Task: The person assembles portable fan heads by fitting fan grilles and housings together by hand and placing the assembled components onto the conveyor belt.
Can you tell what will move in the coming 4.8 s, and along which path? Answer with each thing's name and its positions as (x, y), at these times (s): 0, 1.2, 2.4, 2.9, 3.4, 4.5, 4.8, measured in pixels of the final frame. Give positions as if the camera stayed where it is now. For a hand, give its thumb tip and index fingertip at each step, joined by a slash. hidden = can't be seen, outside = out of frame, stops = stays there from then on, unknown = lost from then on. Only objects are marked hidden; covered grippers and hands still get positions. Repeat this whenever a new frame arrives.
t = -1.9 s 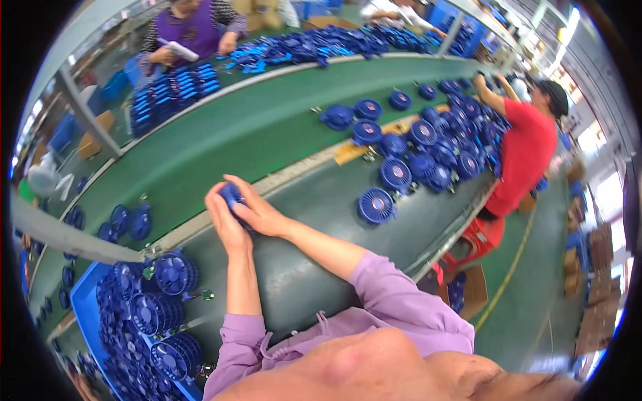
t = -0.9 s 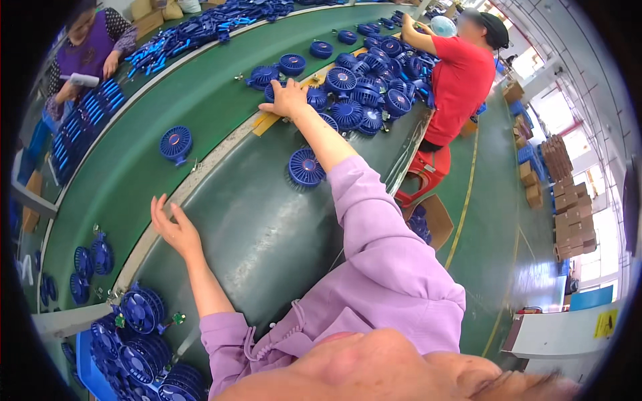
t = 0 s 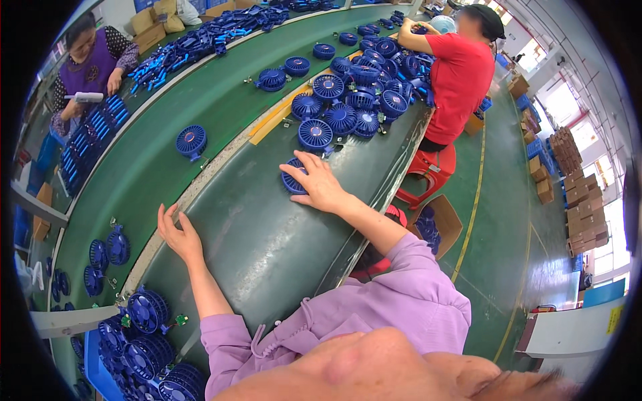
blue fan housing with blades: (117, 248) (117, 248) (117, 248) (117, 248) (117, 248) (117, 248) (173, 173)
left hand: (180, 214)/(174, 207) (218, 373)/(244, 344) outside outside (268, 314)/(257, 319) (275, 260)/(277, 254) (282, 236)/(286, 228)
right hand: (293, 200)/(286, 166) (391, 133)/(390, 126) (368, 228)/(372, 224) (360, 224)/(366, 218) (371, 225)/(373, 224) (205, 202)/(187, 174) (187, 175)/(175, 146)

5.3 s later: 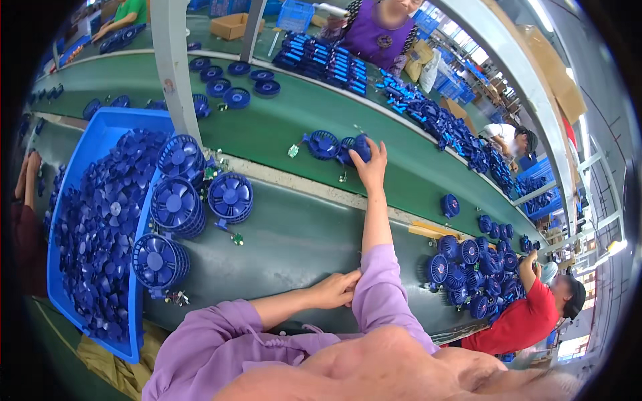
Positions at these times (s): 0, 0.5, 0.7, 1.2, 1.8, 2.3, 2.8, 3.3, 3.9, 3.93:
blue fan housing with blades: (361, 148) (366, 133) (345, 137) (350, 138) (258, 152) (220, 185) (225, 183) stops
blue fan housing with blades: (346, 151) (363, 143) (340, 144) (349, 143) (262, 157) (226, 194) hidden hidden hidden hidden
blue fan housing with blades: (323, 144) (323, 144) (323, 144) (329, 149) (188, 191) (156, 232) hidden hidden hidden hidden
left hand: (356, 293)/(360, 285) (357, 292)/(360, 283) (357, 294)/(358, 284) (362, 293)/(365, 282) (359, 309)/(360, 302) (360, 310)/(360, 304) (357, 305)/(359, 301) (350, 268)/(352, 262) (351, 270)/(355, 268) (351, 269)/(355, 267)
right hand: (351, 154)/(369, 140) (349, 149)/(374, 132) (325, 162)/(348, 134) (339, 155)/(361, 130) (262, 190)/(275, 131) (246, 232)/(231, 167) (298, 151)/(304, 128) (309, 110)/(318, 93) (332, 127)/(330, 123) (333, 129)/(331, 124)

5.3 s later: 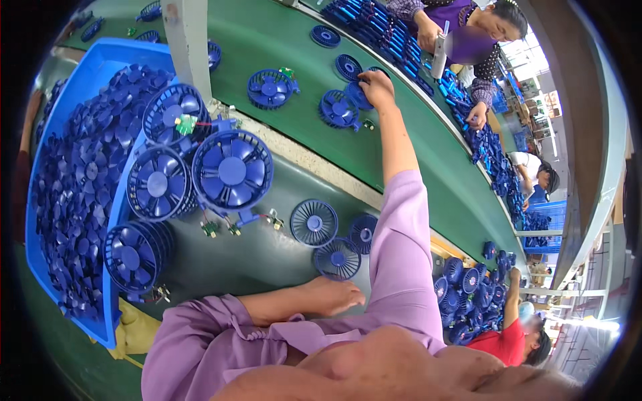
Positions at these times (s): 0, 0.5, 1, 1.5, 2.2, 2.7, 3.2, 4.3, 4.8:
blue fan housing with blades: (338, 108) (338, 108) (338, 108) (338, 108) (338, 108) (338, 108) (371, 189) (436, 238) (446, 230)
round blue fan grille: (324, 36) (324, 36) (324, 36) (324, 36) (401, 140) (411, 186) (459, 224) (452, 254) (453, 236)
round blue fan grille: (359, 95) (388, 205) (387, 221) (386, 239) stops
round blue fan grille: hidden (376, 177) (354, 232) stops
left hand: (352, 306)/(356, 303) (356, 301)/(362, 298) (358, 313)/(361, 312) (354, 310)/(357, 309) (361, 302)/(372, 300) (354, 246)/(354, 233) (351, 158)/(350, 153) (347, 164)/(350, 146) (368, 144)/(372, 137)
right hand: (360, 85)/(359, 76) (389, 198)/(387, 191) (354, 71)/(359, 56) (375, 89)/(382, 91) (385, 134)/(391, 131) (384, 166)/(393, 160) (411, 180)/(416, 173) (354, 182)/(366, 152) (373, 187)/(390, 155)

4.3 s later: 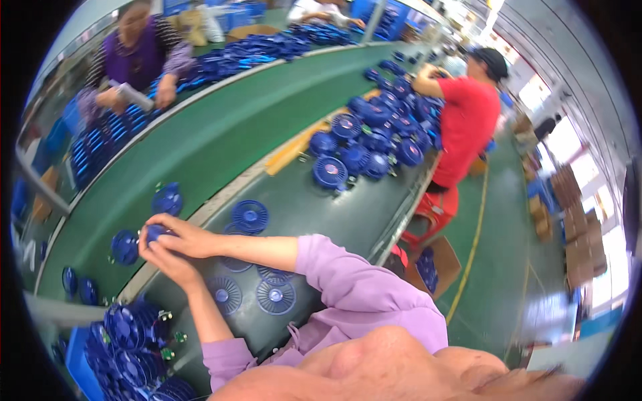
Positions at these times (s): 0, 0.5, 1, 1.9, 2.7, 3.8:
blue fan housing with blades: (156, 237) (156, 222) (292, 112) stops
blue fan housing with blades: (167, 200) (167, 200) (198, 178) (187, 228) (225, 154) (268, 123)
blue fan housing with blades: (126, 247) (126, 247) (126, 247) (126, 247) (126, 247) (190, 226)
round blue fan grille: (160, 234) (157, 220) (292, 110) stops
round blue fan grille: (250, 217) (250, 217) (257, 212) (183, 231) (223, 154) (270, 120)
round blue fan grille: (238, 257) (238, 257) (238, 257) (238, 257) (238, 257) (180, 230)
left hand: (153, 241)/(149, 228) (153, 211)/(158, 198) (183, 179)/(177, 178) (160, 226)/(171, 208) (165, 210)/(152, 211) (162, 225)/(174, 208)
right hand: (165, 241)/(154, 218) (176, 225)/(161, 199) (265, 227)/(247, 197) (189, 248)/(175, 208) (217, 179)/(219, 151) (183, 220)/(174, 198)

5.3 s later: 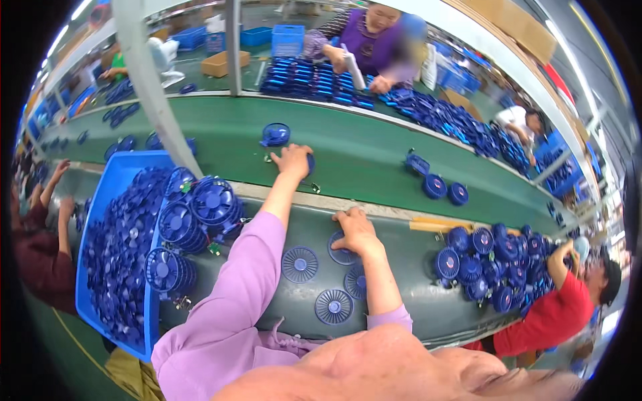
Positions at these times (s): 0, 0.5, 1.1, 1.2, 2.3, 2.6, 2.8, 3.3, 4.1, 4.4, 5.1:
blue fan housing with blades: (303, 162) (335, 181) (338, 200) (338, 201) (389, 185) (404, 177) stops
blue fan housing with blades: (276, 134) (276, 134) (276, 134) (276, 134) (276, 134) (329, 142) (331, 151) (336, 172) (300, 199) (301, 193) (398, 178)
blue fan housing with blades: hidden (240, 155) (240, 155) (240, 155) (240, 155) (240, 155) (240, 155) (240, 155) (240, 155) (240, 155) (278, 159)
round blue fan grille: (343, 248) (361, 197) (338, 200) (338, 201) (390, 184) (405, 176) stops
round blue fan grille: (357, 283) (357, 283) (357, 283) (357, 283) (357, 283) (357, 283) (361, 274) (373, 224) (316, 201) (312, 194) (399, 176)
left hand: (301, 160)/(308, 154) (310, 181)/(307, 168) (316, 182)/(335, 186) (316, 182)/(335, 185) (352, 163)/(351, 147) (324, 148)/(336, 140) (328, 147)/(340, 140) (324, 161)/(321, 155) (303, 186)/(317, 184) (305, 190)/(311, 183) (280, 160)/(265, 147)
right hand: (336, 247)/(336, 218) (348, 196)/(356, 193) (318, 212)/(334, 200) (319, 210)/(334, 198) (379, 190)/(400, 172) (355, 292)/(355, 256) (357, 297)/(356, 261) (375, 220)/(366, 209) (308, 216)/(323, 180) (316, 208)/(322, 182) (307, 294)/(296, 251)

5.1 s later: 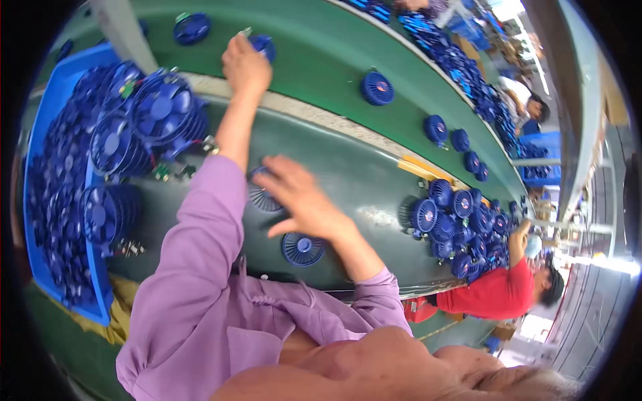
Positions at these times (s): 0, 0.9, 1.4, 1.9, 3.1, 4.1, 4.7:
blue fan housing with blades: (259, 49) (281, 104) (284, 101) (273, 95) (419, 132) stops
blue fan housing with blades: (192, 28) (192, 28) (192, 28) (192, 28) (192, 28) (248, 69) (261, 92)
round blue fan grille: (266, 190) (296, 103) (291, 102) (279, 95) (421, 131) stops
round blue fan grille: (303, 246) (303, 246) (303, 246) (303, 246) (326, 139) (292, 68) (291, 89)
left hand: (256, 51)/(240, 34) (255, 79)/(272, 82) (273, 78)/(284, 75) (278, 99)/(272, 75) (272, 84)/(273, 72) (260, 74)/(269, 68) (288, 93)/(284, 67)
right hand: (270, 227)/(262, 173) (291, 107)/(300, 79) (278, 126)/(305, 77) (290, 109)/(286, 84) (325, 127)/(325, 107) (279, 71)/(298, 49) (302, 95)/(301, 75)

